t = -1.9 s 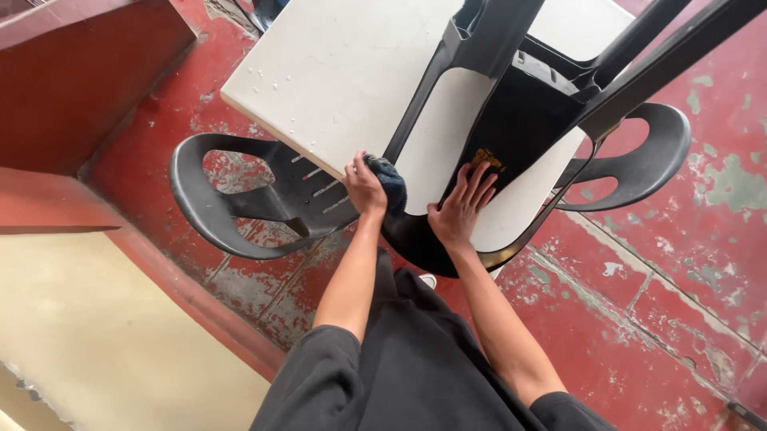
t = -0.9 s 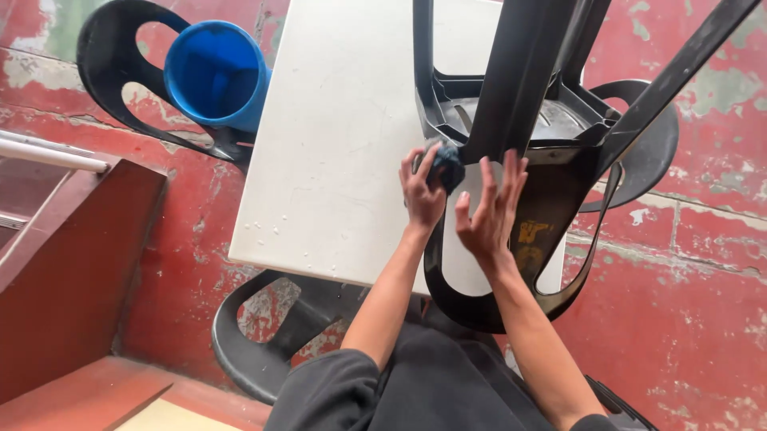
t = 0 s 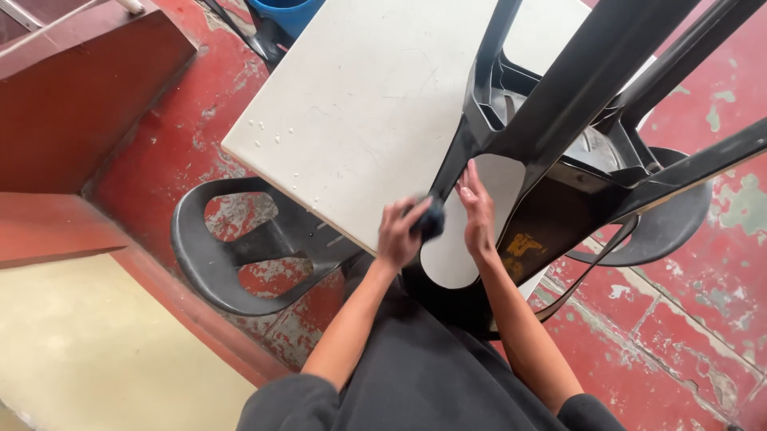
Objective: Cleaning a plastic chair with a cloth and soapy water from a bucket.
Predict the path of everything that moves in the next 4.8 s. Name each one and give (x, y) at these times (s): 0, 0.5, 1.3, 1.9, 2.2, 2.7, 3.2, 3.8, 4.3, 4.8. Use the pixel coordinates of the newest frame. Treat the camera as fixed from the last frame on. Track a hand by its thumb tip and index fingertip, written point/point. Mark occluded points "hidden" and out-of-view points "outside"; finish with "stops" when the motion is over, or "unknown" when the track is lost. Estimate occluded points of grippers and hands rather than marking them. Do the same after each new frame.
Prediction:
black plastic chair: (557, 150) (570, 157) (572, 157) (578, 176) (582, 191) (566, 209) (562, 209) (566, 208) stops
dark blue cloth: (428, 218) (442, 195) (473, 116) (600, 121) (611, 135) (586, 139) (529, 212) (632, 92) (640, 59) (489, 185)
left hand: (414, 225)/(429, 200) (432, 195)/(443, 173) (468, 117)/(468, 99) (586, 118)/(594, 89) (606, 142)/(601, 102) (584, 132)/(584, 96) (525, 202)/(524, 180) (615, 88)/(634, 47) (605, 55)/(673, 10) (483, 187)/(509, 186)
right hand: (466, 190)/(473, 160) (493, 183)/(476, 164) (572, 211)/(563, 177) (638, 203)/(608, 146) (677, 208)/(604, 141) (665, 210)/(578, 155) (678, 209)/(582, 160) (680, 193)/(591, 133) (670, 190)/(600, 129) (676, 187)/(601, 128)

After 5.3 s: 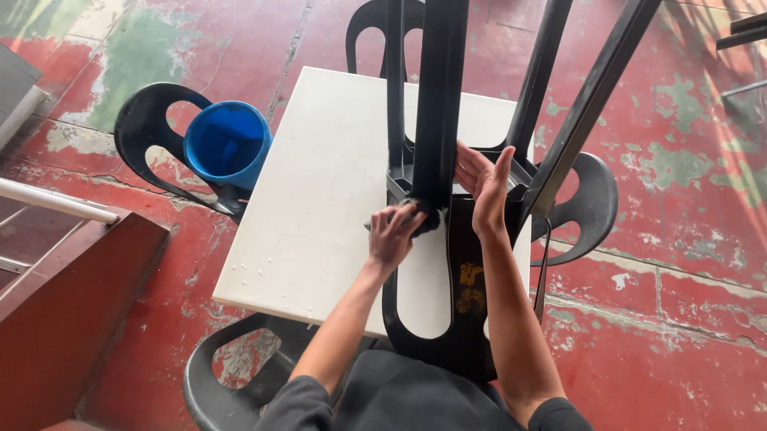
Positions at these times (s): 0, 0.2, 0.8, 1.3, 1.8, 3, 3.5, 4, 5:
black plastic chair: (461, 201) (461, 199) (462, 201) (464, 190) (467, 197) (472, 199) (470, 194) (475, 180) (474, 171)
dark blue cloth: (419, 217) (425, 197) (436, 154) (438, 91) (451, 46) (444, 78) (457, 132) (466, 225) (504, 178)
left hand: (404, 227)/(424, 213) (413, 200)/(427, 188) (430, 163)/(435, 133) (439, 103)/(432, 69) (450, 47)/(438, 20) (440, 95)/(430, 57) (451, 132)/(446, 109) (462, 244)/(468, 214) (520, 192)/(507, 166)
right hand: (514, 154)/(459, 140) (506, 150)/(456, 137) (509, 132)/(459, 131) (511, 118)/(459, 117) (519, 115)/(461, 102) (526, 121)/(465, 107) (516, 116)/(460, 109) (529, 208)/(505, 207) (549, 212)/(512, 198)

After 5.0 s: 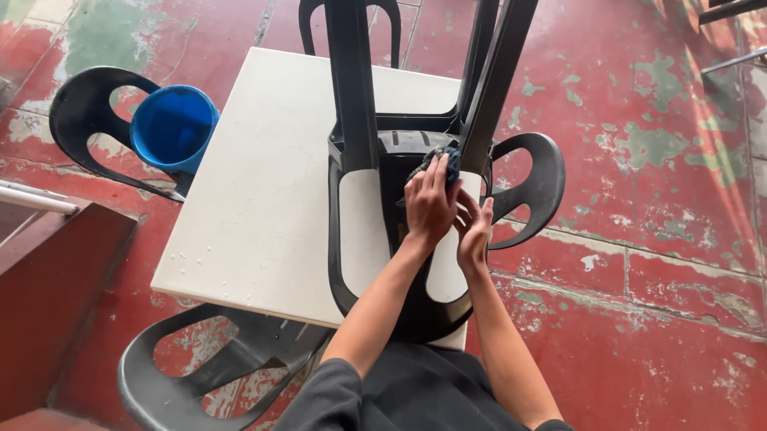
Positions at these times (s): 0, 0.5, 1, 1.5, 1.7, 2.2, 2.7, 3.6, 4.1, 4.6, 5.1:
black plastic chair: (413, 162) (418, 165) (418, 165) (412, 163) (413, 164) (417, 165) (388, 166) (438, 189) (402, 211) (400, 198) (406, 193)
dark blue cloth: (441, 168) (443, 211) (431, 219) (320, 226) (312, 233) (304, 209) (327, 148) (395, 175) (385, 176) (363, 179) (368, 176)
left hand: (458, 181)/(442, 155) (438, 208)/(431, 192) (437, 226)/(417, 204) (308, 224)/(295, 222) (293, 226)/(285, 221) (302, 205)/(294, 196) (345, 164)/(338, 140) (391, 190)/(396, 151) (388, 195)/(381, 155) (420, 167)/(417, 156) (434, 173)/(437, 170)
right hand: (492, 201)/(458, 188) (474, 215)/(470, 199) (474, 235)/(441, 211) (354, 232)/(357, 224) (334, 204)/(354, 192) (350, 208)/(379, 187) (361, 222)/(403, 178) (466, 247)/(477, 188) (446, 222)/(462, 183) (464, 180)/(457, 187) (478, 177)/(461, 181)

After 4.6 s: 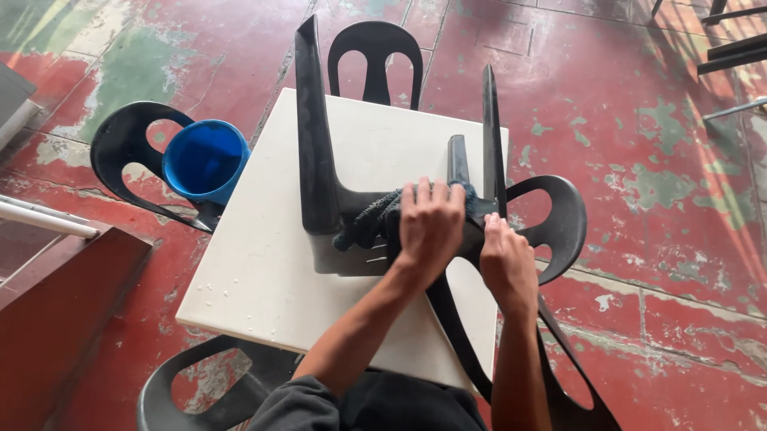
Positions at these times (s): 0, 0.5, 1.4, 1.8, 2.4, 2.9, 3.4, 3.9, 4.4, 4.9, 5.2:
black plastic chair: (431, 233) (441, 231) (443, 234) (430, 224) (386, 211) (403, 223) (459, 249) (448, 241) (406, 229) (411, 235) (426, 230)
dark blue cloth: (395, 213) (400, 210) (322, 200) (351, 197) (324, 208) (328, 203) (357, 202) (378, 220) (365, 149) (332, 193) (337, 249)
left hand: (453, 204)/(450, 193) (466, 210)/(468, 208) (381, 196)/(390, 177) (428, 199)/(437, 176) (364, 245)/(374, 222) (333, 198)/(298, 166) (339, 180)/(330, 161) (380, 236)/(369, 218) (363, 148)/(341, 124) (313, 212)/(303, 187) (326, 201)/(327, 185)
right hand: (496, 219)/(486, 223) (513, 219)/(492, 220) (516, 210)/(492, 211) (501, 205)/(487, 208) (350, 190)/(359, 170) (347, 204)/(364, 168) (399, 230)/(404, 214) (418, 211)/(415, 210) (404, 202)/(399, 205) (407, 202)/(399, 206) (412, 206)/(395, 209)

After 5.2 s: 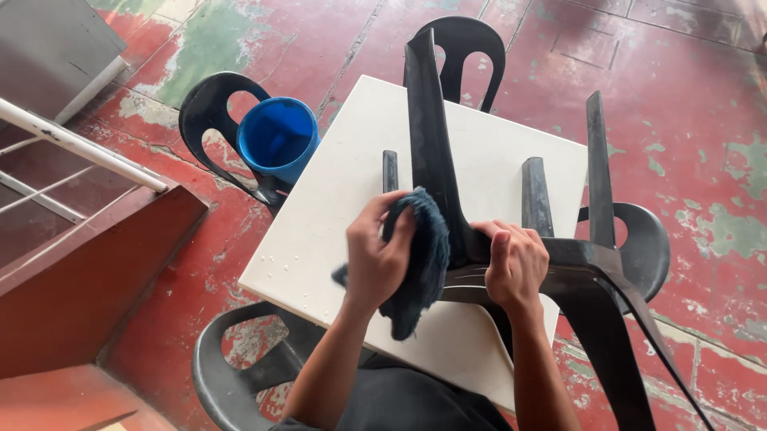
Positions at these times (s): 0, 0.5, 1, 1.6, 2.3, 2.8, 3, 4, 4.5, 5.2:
black plastic chair: (515, 257) (550, 265) (527, 260) (514, 252) (530, 271) (539, 279) (544, 282) (501, 262) (506, 266) (531, 275)
dark blue cloth: (417, 261) (442, 223) (419, 143) (431, 217) (448, 211) (440, 242) (462, 253) (430, 95) (439, 208) (439, 160)
left hand: (414, 211)/(416, 195) (456, 249)/(443, 208) (417, 140)/(422, 112) (423, 232)/(428, 206) (438, 234)/(447, 207) (448, 271)/(464, 247) (455, 263)/(468, 241) (433, 95)/(427, 84) (441, 223)/(432, 199) (442, 174)/(429, 155)
right hand: (501, 229)/(471, 225) (506, 236)/(479, 229) (479, 235)/(471, 232) (455, 227)/(461, 226) (483, 231)/(484, 207) (537, 235)/(494, 211) (505, 233)/(487, 210) (437, 231)/(469, 191) (441, 245)/(469, 204) (473, 238)/(472, 203)

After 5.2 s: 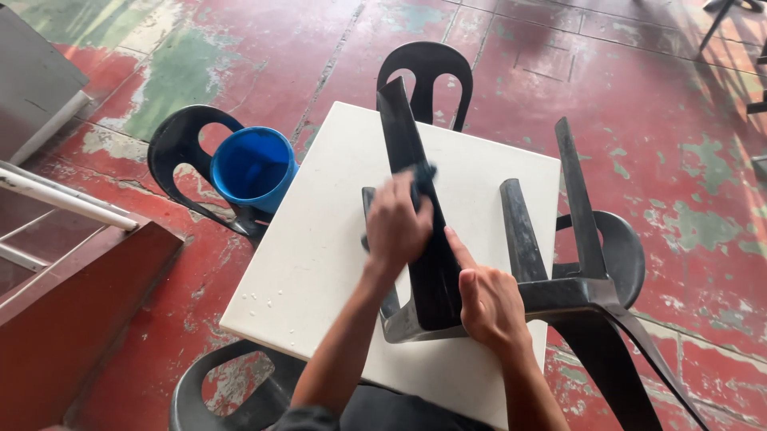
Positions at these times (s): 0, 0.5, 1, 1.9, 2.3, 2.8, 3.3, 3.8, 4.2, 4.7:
black plastic chair: (521, 299) (531, 301) (536, 301) (545, 303) (530, 299) (493, 288) (483, 287) (502, 308) (518, 309) (522, 301)
dark blue cloth: (419, 183) (419, 138) (442, 228) (443, 258) (420, 140) (397, 291) (401, 282) (388, 307) (386, 308) (391, 304)
left hand: (424, 198)/(410, 179) (423, 152)/(411, 136) (447, 245)/(429, 229) (450, 273)/(434, 248) (421, 150)/(408, 139) (401, 298)/(397, 274) (413, 300)/(405, 275) (404, 333)/(386, 291) (419, 336)/(395, 297) (420, 328)/(402, 295)
right hand: (463, 267)/(457, 226) (491, 269)/(465, 229) (476, 271)/(462, 249) (466, 273)/(464, 225) (462, 268)/(463, 222) (435, 254)/(452, 221) (439, 249)/(456, 225) (445, 261)/(460, 232) (427, 339)/(447, 317) (414, 324)/(426, 301)

